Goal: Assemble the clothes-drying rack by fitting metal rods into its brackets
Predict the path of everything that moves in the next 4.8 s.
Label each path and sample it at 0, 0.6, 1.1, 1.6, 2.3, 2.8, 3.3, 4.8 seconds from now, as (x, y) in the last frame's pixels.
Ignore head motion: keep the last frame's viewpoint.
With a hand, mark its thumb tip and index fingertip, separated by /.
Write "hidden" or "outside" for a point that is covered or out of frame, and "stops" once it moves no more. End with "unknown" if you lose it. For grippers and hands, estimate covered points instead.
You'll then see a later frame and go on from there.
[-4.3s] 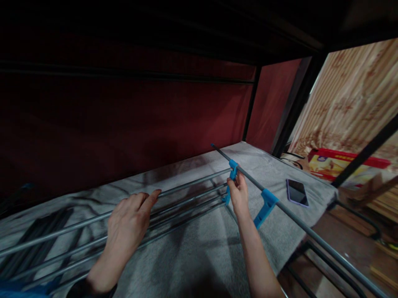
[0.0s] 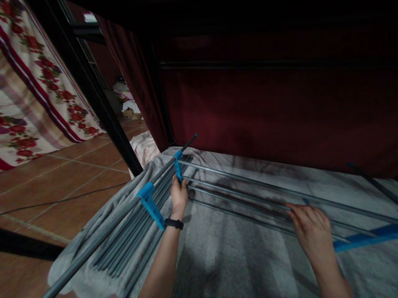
right hand: (289, 215)/(286, 206) (292, 217)/(288, 208) (295, 219)/(291, 208) (297, 219)/(294, 213) (297, 219)/(293, 210) (299, 221)/(294, 215) (299, 220)/(295, 216) (297, 216)/(293, 213)

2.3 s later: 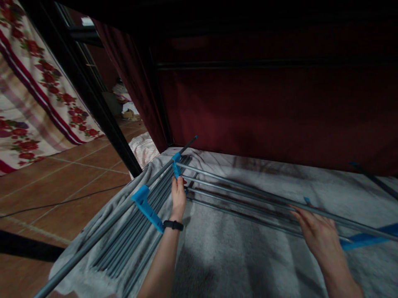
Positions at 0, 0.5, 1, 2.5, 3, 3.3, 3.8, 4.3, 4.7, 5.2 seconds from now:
left hand: (179, 178)/(184, 181) (184, 178)/(182, 174) (183, 175)/(183, 176) (178, 177)/(183, 181) (175, 180)/(180, 177) (177, 190)/(178, 186) (185, 198)/(183, 197) unknown
right hand: (294, 218)/(291, 209) (297, 220)/(292, 214) (296, 219)/(293, 215) (294, 215)/(290, 213) (291, 215)/(287, 204) (274, 226)/(264, 213) (252, 225)/(247, 218) (254, 222)/(247, 216) (257, 225)/(249, 219) (257, 225)/(248, 219)

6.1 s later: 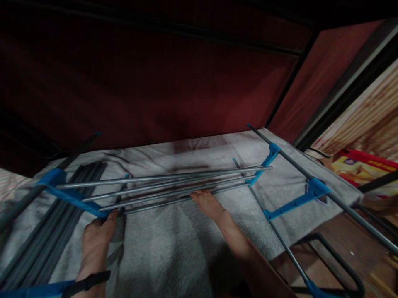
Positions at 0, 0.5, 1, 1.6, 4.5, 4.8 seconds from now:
rack side frame with blue brackets: (302, 199) (302, 199) (302, 199) (302, 199) (292, 200) (291, 200)
rack side frame with blue brackets: (31, 290) (46, 250) (60, 215) stops
gray metal rod: (193, 197) (191, 197) (191, 197) (184, 197) hidden (182, 199)
right hand: (194, 201)/(190, 201) (194, 201)/(190, 199) (196, 200)/(191, 197) (232, 192)/(228, 192) (244, 187)/(246, 184) (244, 187)/(246, 185)

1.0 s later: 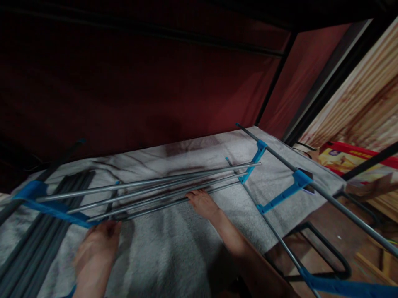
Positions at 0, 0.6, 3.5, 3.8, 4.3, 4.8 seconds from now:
rack side frame with blue brackets: (289, 192) (289, 192) (280, 193) stops
gray metal rod: (185, 199) (179, 199) hidden (176, 202) stops
left hand: (119, 224)/(115, 225) (142, 213)/(149, 208) unknown
right hand: (190, 201)/(185, 199) (226, 190)/(222, 191) (237, 185)/(240, 181) stops

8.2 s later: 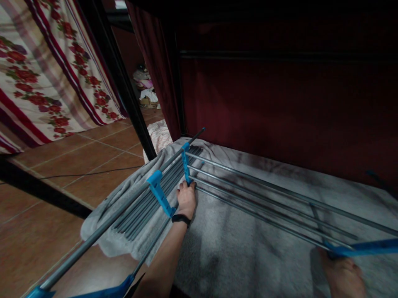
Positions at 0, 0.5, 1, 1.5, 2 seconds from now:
rack side frame with blue brackets: (372, 248) outside outside outside outside
rack side frame with blue brackets: (160, 195) (159, 193) (153, 191) (154, 193) (160, 195)
gray metal rod: (254, 214) (256, 212) (249, 207) stops
left hand: (190, 189)/(194, 184) (193, 186)/(191, 184) (190, 184)/(189, 182) stops
right hand: (321, 248)/(338, 258) (323, 246)/(340, 258) (330, 252)/(341, 253) (332, 256)/(341, 252) (326, 248)/(338, 247)

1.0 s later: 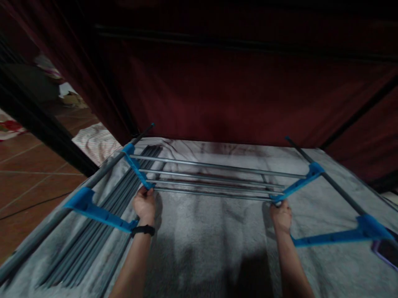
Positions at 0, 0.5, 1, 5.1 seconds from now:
rack side frame with blue brackets: (342, 236) (340, 236) (332, 233) hidden
rack side frame with blue brackets: (99, 215) (104, 216) (113, 216) (140, 164)
left hand: (152, 190)/(151, 189) (149, 189)/(147, 193) (153, 188)/(148, 191) (263, 168)/(254, 169)

